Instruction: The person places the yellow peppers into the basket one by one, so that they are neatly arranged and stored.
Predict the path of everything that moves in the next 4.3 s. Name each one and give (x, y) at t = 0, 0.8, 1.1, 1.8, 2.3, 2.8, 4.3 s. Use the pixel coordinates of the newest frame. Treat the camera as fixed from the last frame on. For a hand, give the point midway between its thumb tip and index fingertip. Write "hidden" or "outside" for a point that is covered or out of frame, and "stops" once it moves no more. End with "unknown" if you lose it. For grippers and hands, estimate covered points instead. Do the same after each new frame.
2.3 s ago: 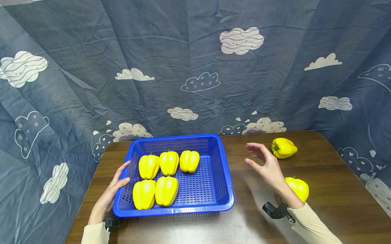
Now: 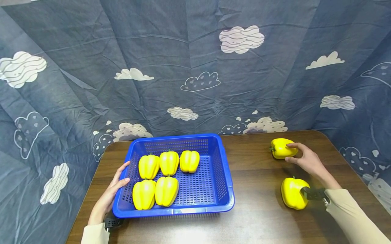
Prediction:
yellow bell pepper: (283, 148) (276, 152) (276, 152) (273, 154) (272, 154) (271, 150) (246, 151)
right hand: (290, 151) (286, 152) (285, 149) (277, 153) (275, 153) (275, 149) (252, 150)

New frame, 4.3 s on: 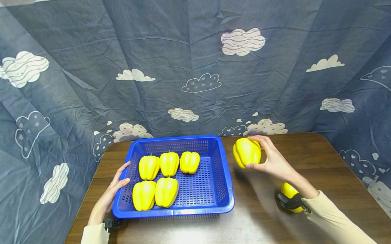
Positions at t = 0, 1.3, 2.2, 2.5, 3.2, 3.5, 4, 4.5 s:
yellow bell pepper: (247, 152) (219, 163) (203, 178) (197, 183) (190, 187) (189, 189) stops
right hand: (252, 151) (224, 162) (206, 177) (201, 181) (193, 187) (192, 188) stops

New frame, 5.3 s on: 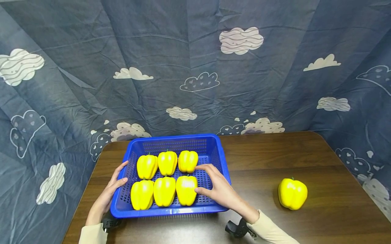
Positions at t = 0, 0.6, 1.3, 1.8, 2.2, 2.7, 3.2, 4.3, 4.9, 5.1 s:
yellow bell pepper: (293, 194) (293, 194) (293, 194) (293, 194) (293, 194) (291, 194) (290, 193) (253, 168) (225, 165) (218, 165)
right hand: (201, 178) (219, 170) (256, 171) (276, 175) (286, 180) (288, 184) (287, 190) (254, 165) (229, 163) (222, 163)

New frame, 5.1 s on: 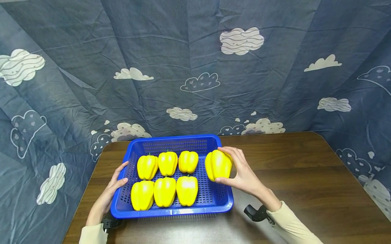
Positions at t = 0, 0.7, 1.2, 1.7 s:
yellow bell pepper: (218, 166) (208, 170) (206, 173) (206, 177)
right hand: (222, 164) (211, 169) stops

